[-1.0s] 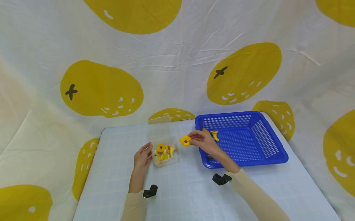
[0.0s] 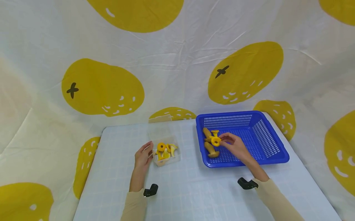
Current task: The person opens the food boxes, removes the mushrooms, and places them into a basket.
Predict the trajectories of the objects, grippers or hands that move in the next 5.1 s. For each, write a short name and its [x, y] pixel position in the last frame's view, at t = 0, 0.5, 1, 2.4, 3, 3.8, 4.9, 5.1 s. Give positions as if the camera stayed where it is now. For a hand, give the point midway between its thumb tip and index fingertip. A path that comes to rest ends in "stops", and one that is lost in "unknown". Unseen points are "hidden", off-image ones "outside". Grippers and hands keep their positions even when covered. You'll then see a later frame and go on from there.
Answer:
yellow chanterelle mushroom with thin stem: [215, 141] [220, 145] [223, 151] stops
yellow chanterelle mushroom with white stem tip: [165, 155] [165, 155] [165, 155] [165, 155] [165, 155] [165, 153] [170, 147] [175, 145]
right hand: [220, 141] [223, 147] [226, 152] [191, 136] [175, 139] [163, 153] [172, 144] [176, 140]

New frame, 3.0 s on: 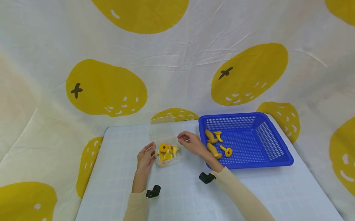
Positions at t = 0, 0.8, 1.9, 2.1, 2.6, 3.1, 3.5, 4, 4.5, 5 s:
yellow chanterelle mushroom with white stem tip: [168, 156] [167, 154] [172, 148] [178, 146] [192, 140] [208, 137] [218, 135] [225, 134] [227, 138] [226, 138]
right hand: [177, 140] [166, 154] [174, 145] [179, 141] [191, 133] [209, 130] [218, 128] [224, 128] [226, 133] [226, 132]

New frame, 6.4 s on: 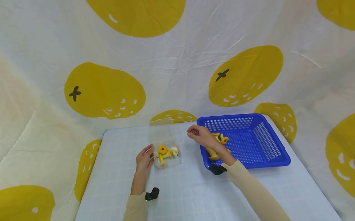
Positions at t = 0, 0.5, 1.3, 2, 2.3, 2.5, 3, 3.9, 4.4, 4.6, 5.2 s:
pale yellow mushroom: [174, 151] [174, 151] hidden hidden [172, 148] [173, 145] [181, 140] [210, 134] [224, 137] [228, 141] [233, 149]
right hand: [187, 134] [174, 141] [167, 153] [167, 154] [172, 148] [175, 146] [184, 141] [213, 136] [229, 140] [233, 143] [237, 152]

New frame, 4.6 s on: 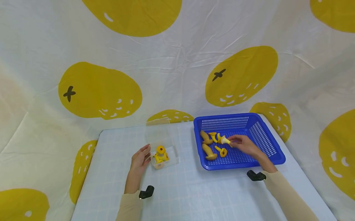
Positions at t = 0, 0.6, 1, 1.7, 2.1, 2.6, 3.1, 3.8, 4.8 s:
pale yellow mushroom: [225, 141] [229, 148] stops
right hand: [229, 143] [234, 151] [230, 146] [211, 137] [199, 136] [183, 138] [170, 143] [159, 151] [156, 153]

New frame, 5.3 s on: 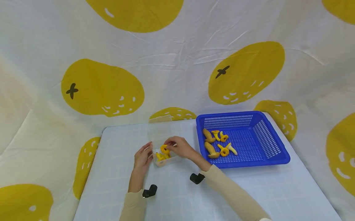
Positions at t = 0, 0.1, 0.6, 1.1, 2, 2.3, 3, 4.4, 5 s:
yellow chanterelle mushroom with round orange cap: [165, 149] [166, 149] [175, 142] [189, 136] [221, 136] [230, 138] [239, 146] [246, 149] [246, 149]
right hand: [164, 147] [166, 146] [177, 140] [192, 135] [226, 135] [235, 137] [241, 145] [212, 136] [189, 137]

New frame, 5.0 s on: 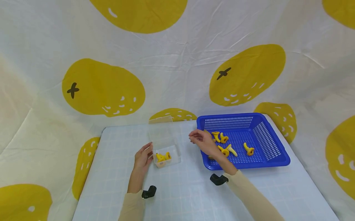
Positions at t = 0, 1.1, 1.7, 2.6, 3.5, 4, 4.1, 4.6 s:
yellow mushroom with pale cut side: [167, 157] [167, 157] [166, 155] [164, 153] [174, 149] [185, 143] [188, 142] [204, 139]
right hand: [189, 137] [160, 153] [159, 155] [161, 154] [172, 144] [184, 138] [187, 137] [204, 133]

